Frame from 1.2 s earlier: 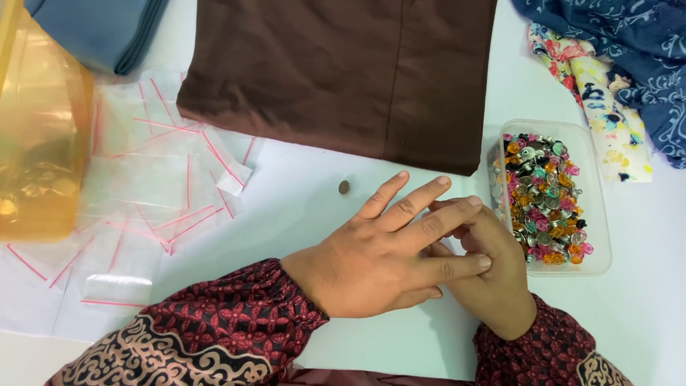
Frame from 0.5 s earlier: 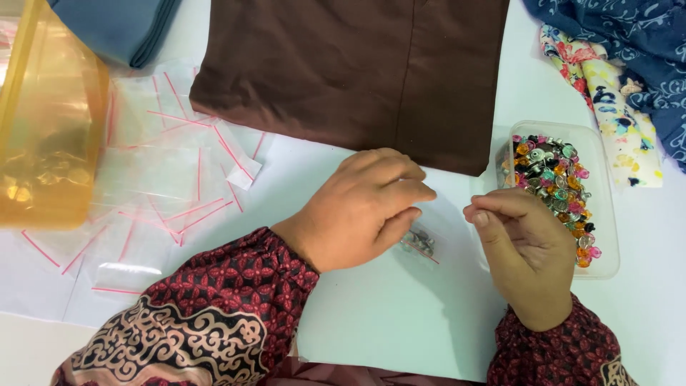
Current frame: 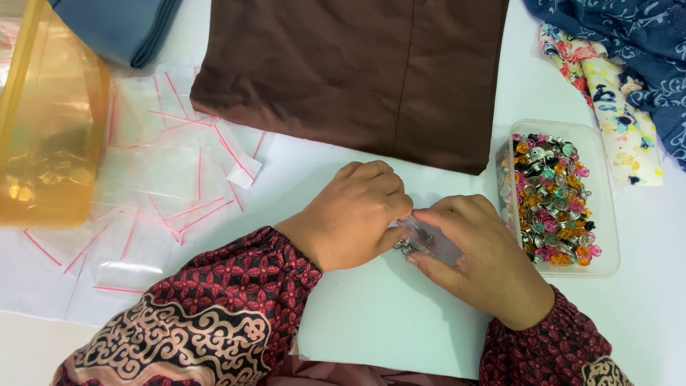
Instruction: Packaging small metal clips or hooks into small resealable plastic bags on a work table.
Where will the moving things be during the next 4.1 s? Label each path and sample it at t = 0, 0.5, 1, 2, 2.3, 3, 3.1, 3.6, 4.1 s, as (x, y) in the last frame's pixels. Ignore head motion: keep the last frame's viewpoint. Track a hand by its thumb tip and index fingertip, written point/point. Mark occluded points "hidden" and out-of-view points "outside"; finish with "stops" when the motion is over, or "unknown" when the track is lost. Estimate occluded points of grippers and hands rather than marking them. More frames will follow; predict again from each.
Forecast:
small clear zip bag with metal clips: (422, 238) (425, 232) (429, 233) (428, 225) (428, 229) (430, 235) (430, 237) stops
left hand: (406, 234)/(397, 221) (419, 227)/(403, 224) (408, 226)/(412, 222) (421, 218)/(422, 219) (420, 220)/(417, 225) (425, 229)/(428, 231) (425, 227)/(428, 233) (420, 221)/(421, 229) (423, 228)/(408, 236)
right hand: (414, 260)/(414, 217) (433, 233)/(433, 206) (433, 237)/(439, 210) (448, 227)/(444, 221) (446, 232)/(447, 230) (439, 238)/(451, 240) (438, 240)/(451, 242) (434, 239)/(433, 236) (435, 240)/(436, 241)

